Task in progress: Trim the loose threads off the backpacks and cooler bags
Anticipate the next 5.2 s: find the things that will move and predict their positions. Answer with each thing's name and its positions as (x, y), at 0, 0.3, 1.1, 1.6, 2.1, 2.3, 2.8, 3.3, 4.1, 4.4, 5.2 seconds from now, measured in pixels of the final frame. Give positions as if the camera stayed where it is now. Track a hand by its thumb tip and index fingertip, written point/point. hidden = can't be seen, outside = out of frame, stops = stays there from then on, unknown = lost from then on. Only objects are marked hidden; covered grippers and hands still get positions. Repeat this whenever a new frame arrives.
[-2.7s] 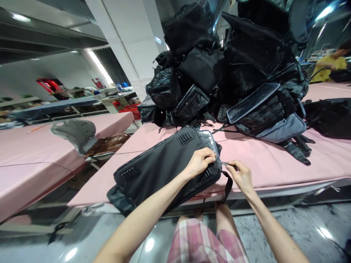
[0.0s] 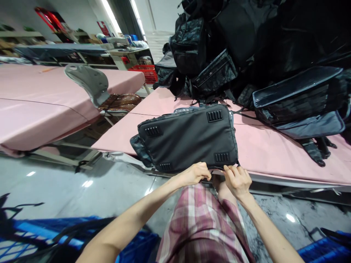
black camouflage cooler backpack: (186, 140) (187, 141) (198, 137) (212, 109) (213, 114) (213, 119) (217, 142) (252, 128) (258, 128) stops
small black thread snips: (224, 169) (224, 168) (228, 167) (263, 128) (265, 134) (265, 138) (262, 164) (240, 172) outside (323, 160) (322, 153)
left hand: (207, 176)/(210, 184) (207, 176)/(211, 185) (153, 156)/(158, 162) (164, 129)/(171, 135) (171, 135)/(173, 141) (173, 141)/(173, 148) (168, 153)/(168, 162) (224, 144)/(221, 143) (297, 139)/(279, 130) (299, 137)/(279, 130) (299, 136)/(278, 129)
right hand: (224, 171)/(223, 167) (225, 169)/(224, 167) (226, 167)/(228, 162) (254, 124)/(256, 122) (255, 130)/(257, 129) (254, 135)/(256, 134) (255, 160)/(255, 159) (244, 164)/(247, 150) (333, 167)/outside (325, 163)/(328, 159) (322, 155)/(326, 153)

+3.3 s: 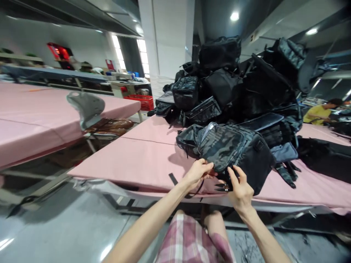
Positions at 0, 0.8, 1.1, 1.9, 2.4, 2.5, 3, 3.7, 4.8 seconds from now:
black camouflage cooler backpack: (230, 152) (236, 153) stops
small black thread snips: (225, 187) (293, 184) (278, 175) (276, 169) (279, 170) (278, 169) (278, 169) (280, 170) (271, 162)
left hand: (212, 164)/(210, 164) (260, 160)/(249, 154) (261, 159)/(250, 155) (262, 159)/(249, 153) (269, 159)/(254, 154) (268, 159)/(254, 154) (268, 160)/(253, 154) (267, 159)/(253, 154) (251, 167)/(252, 167)
right hand: (228, 180)/(229, 168) (282, 179)/(292, 171) (279, 177)/(280, 174) (276, 171)/(278, 170) (278, 171)/(280, 169) (278, 171)/(279, 170) (280, 171)/(281, 170) (281, 171)/(282, 168) (271, 162)/(271, 161)

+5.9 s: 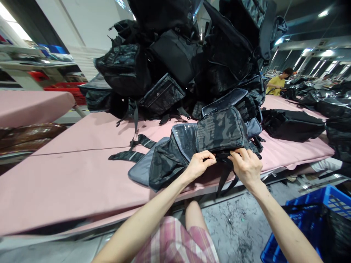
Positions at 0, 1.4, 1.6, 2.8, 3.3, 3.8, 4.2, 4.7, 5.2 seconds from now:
black camouflage cooler backpack: (197, 145) (196, 146) (195, 147) (172, 164) (163, 187) (169, 214) (164, 197) (163, 206) (162, 219)
small black thread snips: (229, 155) (222, 157) (221, 158) (191, 177) (220, 163) (225, 186) (226, 206) (221, 196) (219, 192)
left hand: (216, 161)/(215, 165) (212, 147)/(205, 149) (212, 147)/(205, 149) (111, 188)/(119, 182) unknown
right hand: (231, 156)/(231, 153) (225, 159)/(225, 155) (222, 158)/(223, 157) (184, 178)/(188, 176) (210, 165)/(211, 160) (214, 185)/(215, 181) (216, 208)/(219, 202) (212, 196)/(214, 184) (213, 190)/(209, 183)

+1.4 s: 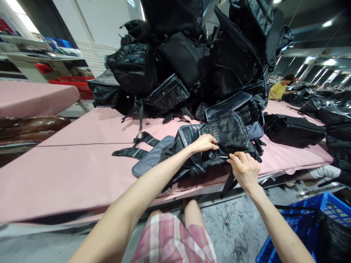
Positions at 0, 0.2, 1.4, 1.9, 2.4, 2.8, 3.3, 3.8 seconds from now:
black camouflage cooler backpack: (202, 146) (201, 146) (177, 162) (169, 183) (172, 210) (169, 193) (168, 202) (167, 213)
small black thread snips: (227, 158) (225, 158) (195, 175) (224, 163) (228, 185) (228, 206) (223, 196) (222, 191)
left hand: (218, 147)/(211, 149) (217, 147)/(210, 149) (119, 182)/(126, 176) unknown
right hand: (229, 159)/(230, 156) (227, 159)/(227, 157) (188, 176)/(192, 174) (215, 164)/(215, 160) (217, 184)/(218, 181) (218, 207)/(220, 202) (214, 195)/(216, 184) (216, 188)/(213, 182)

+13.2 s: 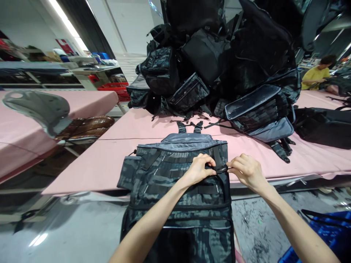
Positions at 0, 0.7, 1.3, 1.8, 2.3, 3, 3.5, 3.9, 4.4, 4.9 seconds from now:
black camouflage cooler backpack: (178, 199) (179, 200) (179, 199) (178, 199) (178, 199) (180, 193) (181, 189) (182, 190) (183, 190) (186, 190)
small black thread snips: (224, 168) (223, 167) (225, 180) (224, 171) (223, 171) (251, 155) (241, 159) (240, 159) (246, 158) (248, 161)
left hand: (215, 172)/(214, 169) (214, 170)/(214, 170) (214, 169)/(214, 171) (214, 170)/(214, 170) (213, 170)/(214, 170) (224, 162)/(227, 153) (226, 158)/(228, 156) (227, 159)/(230, 158) (227, 160)/(230, 159) (229, 156)/(233, 156)
right hand: (228, 169)/(227, 168) (229, 166)/(228, 164) (228, 174)/(226, 172) (229, 171)/(227, 169) (228, 172)/(227, 171) (238, 156)/(238, 160) (242, 161)/(242, 157) (242, 162)/(242, 158) (246, 158)/(244, 157) (249, 165)/(247, 162)

